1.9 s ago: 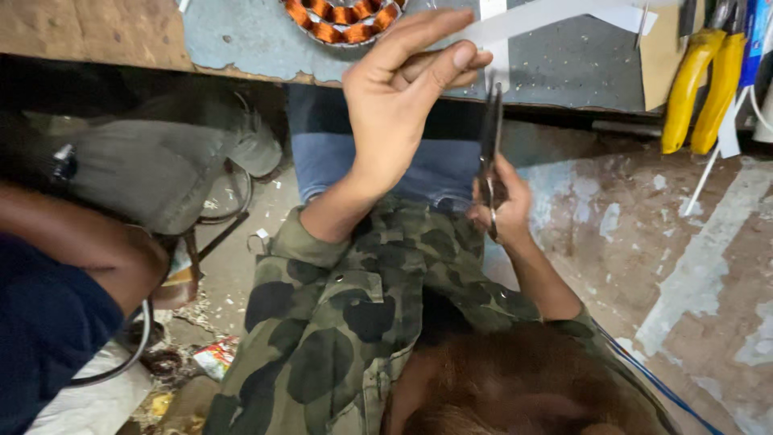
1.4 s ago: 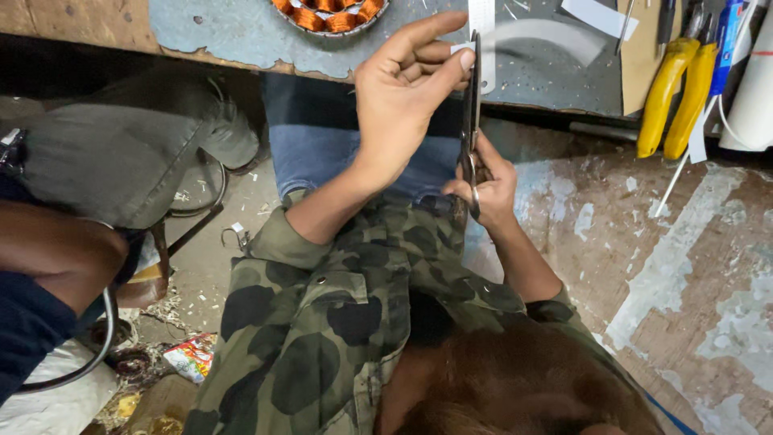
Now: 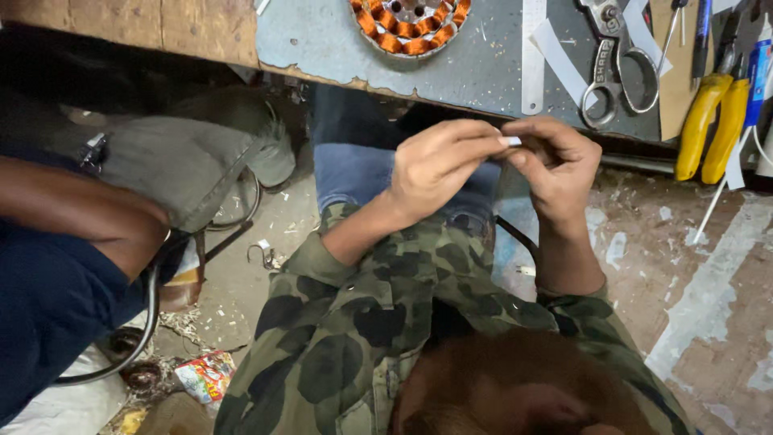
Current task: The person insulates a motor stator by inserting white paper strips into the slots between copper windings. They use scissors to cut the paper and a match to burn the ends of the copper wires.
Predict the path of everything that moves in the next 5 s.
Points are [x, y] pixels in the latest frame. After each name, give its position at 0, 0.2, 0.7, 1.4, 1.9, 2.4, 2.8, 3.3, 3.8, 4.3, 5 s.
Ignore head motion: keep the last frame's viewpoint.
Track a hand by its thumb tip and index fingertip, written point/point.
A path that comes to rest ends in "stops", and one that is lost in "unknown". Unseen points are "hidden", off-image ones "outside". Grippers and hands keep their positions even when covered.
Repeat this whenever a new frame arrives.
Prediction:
small white paper piece: [511, 141] [513, 143] [511, 75] hidden hidden hidden hidden hidden hidden hidden hidden
motor stator with copper windings: [411, 12] [411, 12] [411, 12] outside outside outside outside [414, 32] [433, 61] [387, 49] [448, 57]
left hand: [486, 153]/[497, 138] [489, 158]/[502, 140] [474, 92]/[462, 46] [431, 47]/outside [429, 49]/outside [434, 48]/outside [440, 47]/outside [401, 51]/outside [406, 14]/[425, 17] [440, 97]/[422, 40] [438, 129]/[452, 105]
right hand: [511, 150]/[519, 132] [511, 145]/[515, 135] [524, 69]/[521, 62] [471, 0]/outside [463, 6]/outside [468, 21]/outside [467, 20]/[455, 1] [459, 37]/[464, 19] [409, 58]/[427, 21] [523, 73]/[502, 80] [543, 187]/[535, 185]

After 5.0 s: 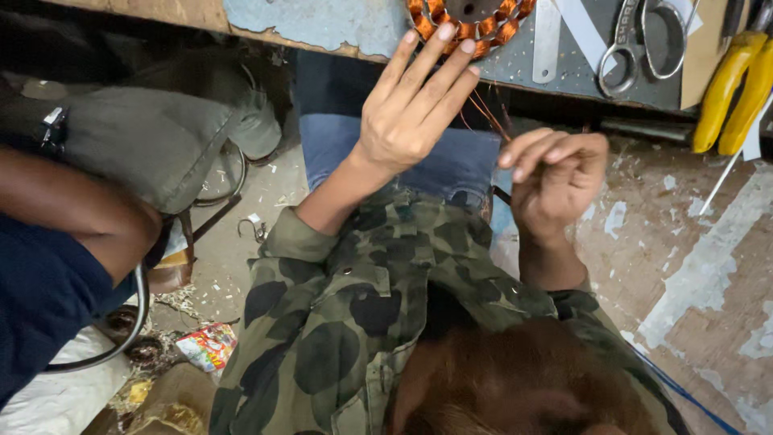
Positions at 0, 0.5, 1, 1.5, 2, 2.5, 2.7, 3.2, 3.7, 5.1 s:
large steel scissors: [634, 27] [634, 27] [634, 27] [634, 27] [634, 27] [634, 27] [634, 27] [634, 27] [634, 27] [686, 22]
motor stator with copper windings: [471, 8] outside stops
left hand: [452, 91]/[469, 63] [462, 137]/[477, 117] [462, 151]/[473, 134] [457, 179]/[474, 157] [491, 113]/[520, 25] [471, 42]/outside [473, 53]/outside [493, 62]/[506, 40] [483, 61]/[506, 39] [472, 37]/[478, 22]
right hand: [565, 156]/[555, 154] [568, 84]/[596, 60] [673, 82]/[673, 84] [492, 118]/[425, 106] [506, 70]/[495, 83] [518, 49]/[528, 40] [521, 50]/[530, 46] [527, 58]/[542, 50] [516, 65]/[533, 55] [660, 60]/outside

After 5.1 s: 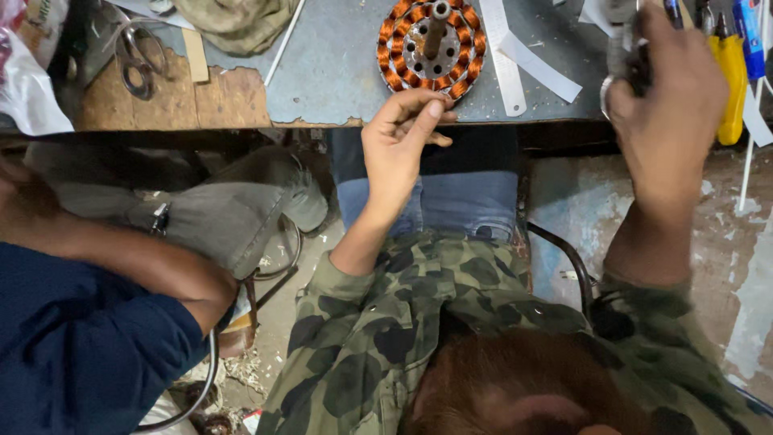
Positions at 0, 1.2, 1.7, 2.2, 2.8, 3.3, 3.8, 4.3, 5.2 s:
large steel scissors: [623, 51] [481, 202] [534, 192] [626, 138] [567, 66] stops
left hand: [434, 107]/[438, 96] [419, 128]/[421, 116] [375, 33]/[374, 26] [470, 96]/[491, 64] [483, 181]/[492, 160] [438, 151]/[455, 126] [438, 162]/[455, 165] [456, 176]/[453, 165] [421, 174]/[427, 167]
right hand: [617, 84]/[653, 11] [484, 254]/[475, 207] [523, 252]/[522, 209] [576, 171]/[649, 113] [536, 109]/[531, 67] [464, 161]/[466, 160] [497, 176]/[496, 171] [457, 143]/[456, 134] [449, 165]/[447, 166]

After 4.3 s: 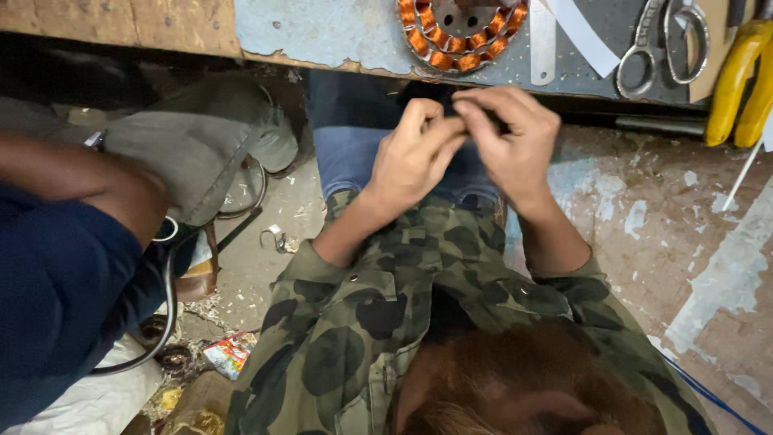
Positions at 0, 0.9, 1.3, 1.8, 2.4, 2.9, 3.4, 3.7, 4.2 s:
left hand: [458, 142]/[457, 128] [423, 135]/[430, 127] [442, 144]/[417, 112] [450, 165]/[456, 160] [422, 136]/[433, 141] [419, 148]/[420, 138] [434, 111]/[437, 105] [440, 110]/[440, 105] [438, 105]/[438, 100]
right hand: [469, 102]/[469, 91] [447, 126]/[443, 126] [466, 114]/[460, 116] [439, 126]/[434, 129] [439, 134]/[437, 127] [444, 118]/[437, 116] [452, 118]/[458, 109] [451, 117]/[457, 114] [577, 72]/[575, 55]

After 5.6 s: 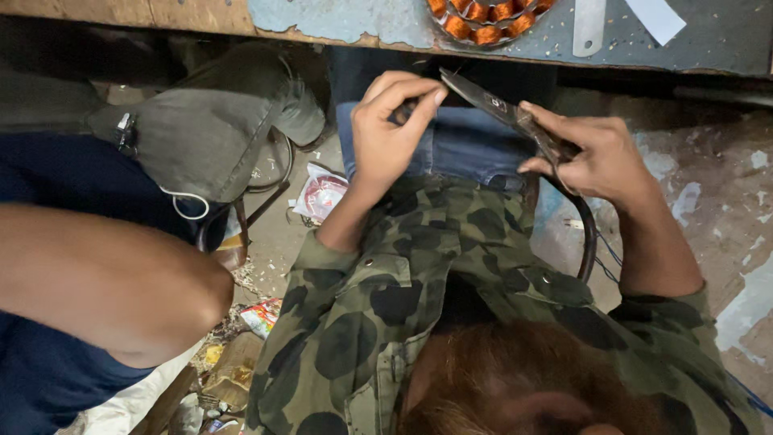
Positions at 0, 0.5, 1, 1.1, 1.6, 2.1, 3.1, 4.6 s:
large steel scissors: [522, 120] [532, 153] [555, 148] [557, 141] outside outside outside outside
left hand: [435, 98]/[429, 90] [334, 54]/[322, 50] outside outside [430, 97]/[430, 83] outside [450, 186]/[456, 154] [422, 160]/[457, 130]
right hand: [523, 175]/[528, 106] [518, 205]/[517, 136] [523, 199]/[536, 128] [527, 197]/[547, 121] [645, 46]/outside outside [449, 208]/[476, 150] [463, 174]/[458, 159]

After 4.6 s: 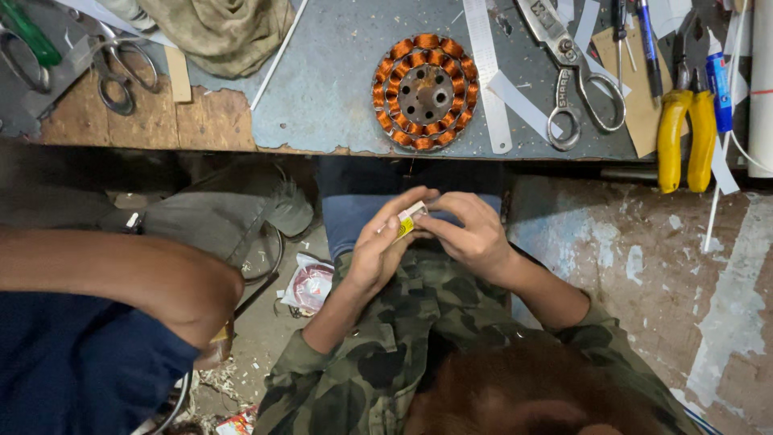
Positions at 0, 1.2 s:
yellow and white matchbox: [409, 219] [388, 210]
left hand: [392, 217]/[419, 194] [383, 230]/[377, 194]
right hand: [427, 229]/[421, 215] [447, 208]/[443, 205]

